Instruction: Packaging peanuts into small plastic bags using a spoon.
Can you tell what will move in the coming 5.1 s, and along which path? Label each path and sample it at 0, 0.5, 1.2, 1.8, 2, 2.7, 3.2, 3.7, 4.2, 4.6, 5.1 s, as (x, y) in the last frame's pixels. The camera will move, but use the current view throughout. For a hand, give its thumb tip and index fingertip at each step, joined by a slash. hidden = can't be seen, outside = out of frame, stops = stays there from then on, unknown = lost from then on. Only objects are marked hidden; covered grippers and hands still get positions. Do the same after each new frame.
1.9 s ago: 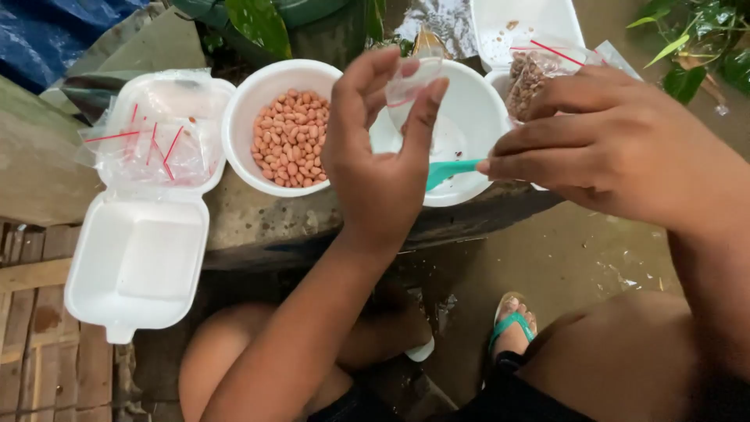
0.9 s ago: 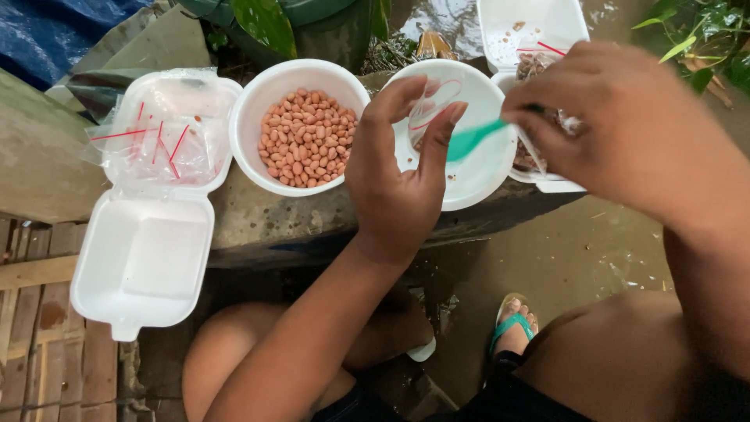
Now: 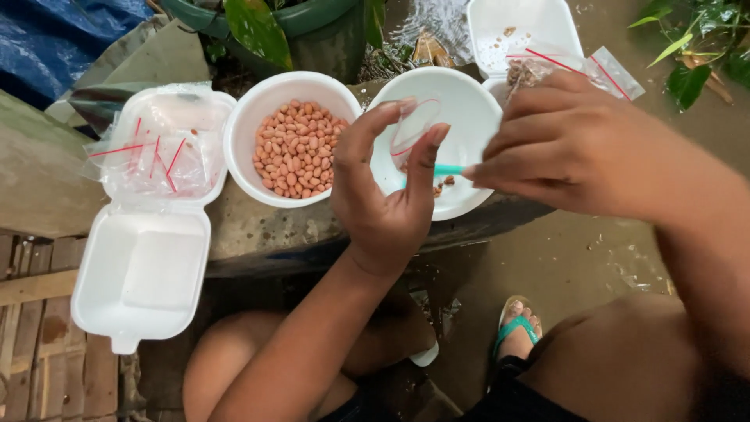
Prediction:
teal plastic spoon: (455, 170) (487, 155) (460, 154) (454, 125) (456, 129) (549, 62) (562, 17) (541, 20) (486, 86) (473, 130) (457, 139)
small clear zip bag: (415, 136) (440, 152) (432, 154) (397, 101) (399, 90) (436, 99) (433, 102) (431, 101) (408, 115) (384, 116) (388, 115)
left hand: (438, 131)/(386, 109) (468, 146)/(425, 131) (462, 147)/(414, 122) (423, 96)/(382, 61) (430, 92)/(393, 55) (465, 115)/(432, 52) (459, 117)/(430, 57) (463, 115)/(429, 61) (434, 131)/(398, 86) (397, 116)/(361, 80) (401, 118)/(365, 82)
right hand: (488, 187)/(479, 174) (518, 158)/(511, 146) (486, 142)/(481, 137) (481, 113)/(469, 118) (487, 113)/(473, 120) (609, 27)/(602, 46) outside (650, 73)/(599, 37) (515, 90)/(508, 74) (504, 146)/(492, 131) (490, 158)/(474, 136)

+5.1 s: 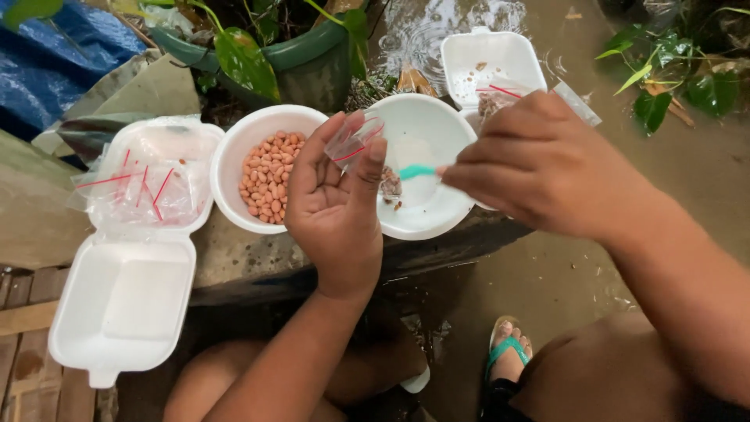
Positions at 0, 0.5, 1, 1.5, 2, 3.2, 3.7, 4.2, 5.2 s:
teal plastic spoon: (431, 171) (441, 190) (465, 173) (453, 181) (450, 161) (503, 72) (517, 83) (524, 89) hidden
small clear zip bag: (366, 150) (363, 151) (396, 164) (399, 162) (370, 140) (405, 154) (378, 159) (391, 158) (386, 151)
left hand: (377, 154)/(343, 121) (374, 157)/(341, 122) (419, 179)/(378, 137) (425, 177)/(382, 132) (392, 155)/(346, 104) (433, 176)/(400, 117) (408, 175)/(370, 118) (424, 175)/(382, 116) (432, 167)/(391, 119)
right hand: (463, 188)/(447, 168) (492, 202)/(465, 185) (497, 168)/(485, 155) (475, 171)/(465, 163) (481, 142)/(472, 145) (602, 88)/(576, 69) unknown

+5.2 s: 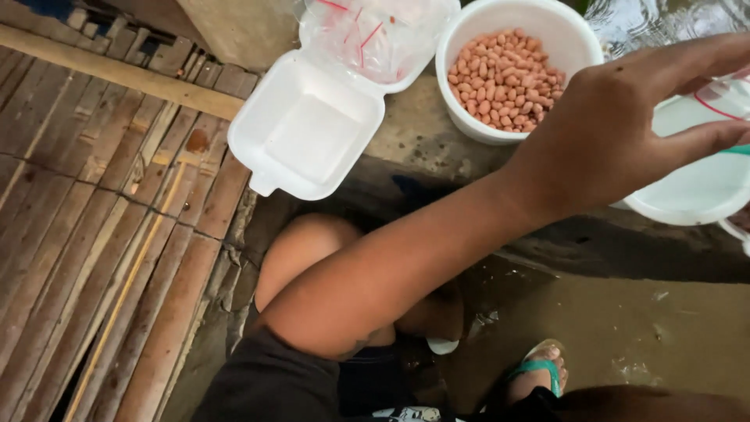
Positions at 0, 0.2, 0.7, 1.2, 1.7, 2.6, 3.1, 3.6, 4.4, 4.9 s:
teal plastic spoon: hidden hidden hidden (723, 159) outside (734, 159) outside (721, 114) stops
small clear zip bag: (717, 102) (697, 99) (734, 104) outside outside outside outside outside outside outside

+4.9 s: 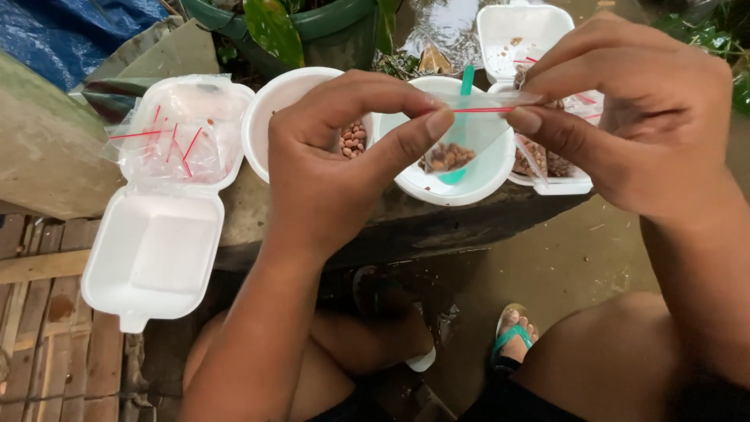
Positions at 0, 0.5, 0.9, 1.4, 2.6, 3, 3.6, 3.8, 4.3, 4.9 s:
small clear zip bag: (465, 132) (571, 100) (553, 114) (548, 106) (507, 134) stops
small clear zip bag: hidden hidden hidden hidden hidden hidden hidden hidden (138, 105) (124, 129)
small clear zip bag: hidden hidden hidden hidden hidden hidden hidden hidden (154, 125) (151, 156)
left hand: (440, 131)/(429, 117) (475, 153)/(449, 80) (437, 150)/(439, 117) (434, 212)/(435, 207) (81, 209)/(90, 169) (202, 154)/(178, 138) (210, 152)/(205, 160) (198, 146)/(191, 154) (105, 114)/(107, 119) (77, 125)/(89, 126)
right hand: (514, 125)/(527, 103) (628, 49)/(639, 36) (548, 107)/(549, 97) (553, 136)/(552, 119) unknown

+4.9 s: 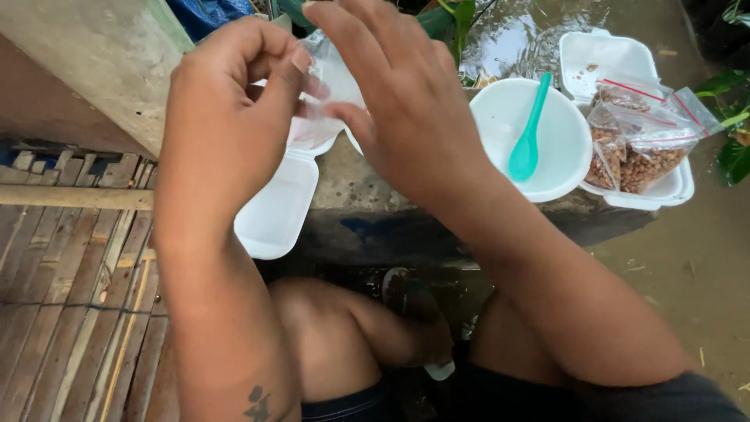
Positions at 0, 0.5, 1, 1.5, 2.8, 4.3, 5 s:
small clear zip bag: (322, 73) (230, 41) (269, 23) (407, 14) (510, 72) (448, 120) (435, 147)
small clear zip bag: (328, 100) (333, 98) (288, 144) stops
left hand: (292, 63)/(301, 65) (161, 8)/(173, 10) outside (348, 26)/(346, 12) (471, 115)/(485, 90) (438, 126)/(434, 101) (470, 185)/(471, 126)
right hand: (335, 116)/(317, 16) (340, 94)/(329, 78) (322, 140)/(343, 88) (450, 48)/(454, 32) (537, 89)/(541, 63) (491, 136)/(477, 126) (491, 155)/(470, 145)

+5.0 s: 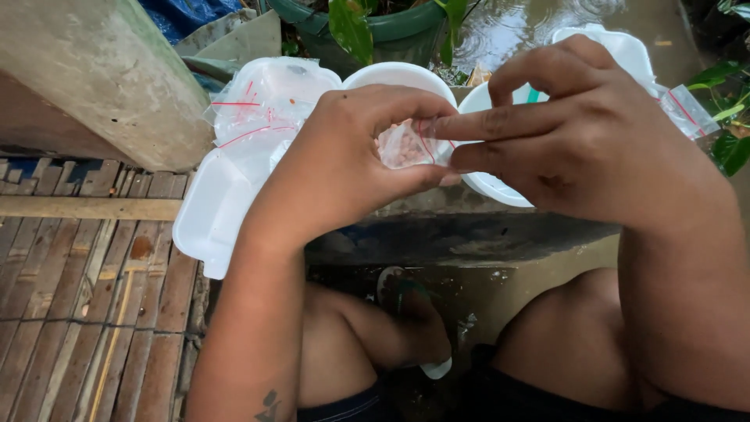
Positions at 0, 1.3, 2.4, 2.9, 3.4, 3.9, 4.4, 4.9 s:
teal plastic spoon: (533, 97) (533, 97) (524, 134) (517, 127) (585, 78) (630, 35) (677, 1) hidden
small clear zip bag: (410, 144) (419, 114) (396, 108) (425, 92) (517, 246) (477, 178) (404, 100) (415, 104)
left hand: (447, 183)/(446, 121) (445, 131)/(429, 70) (387, 46)/(396, 44) (429, 99)/(414, 25) (507, 276)/(541, 214) (490, 226)/(503, 152) (425, 133)/(420, 65) (460, 140)/(449, 70)
right hand: (470, 151)/(448, 141) (558, 66)/(567, 32) (526, 113)/(515, 76) (513, 111)/(511, 86) (566, 87)/(568, 56) (611, 50)/(635, 14) (719, 53)/(740, 23) (518, 108)/(528, 75)

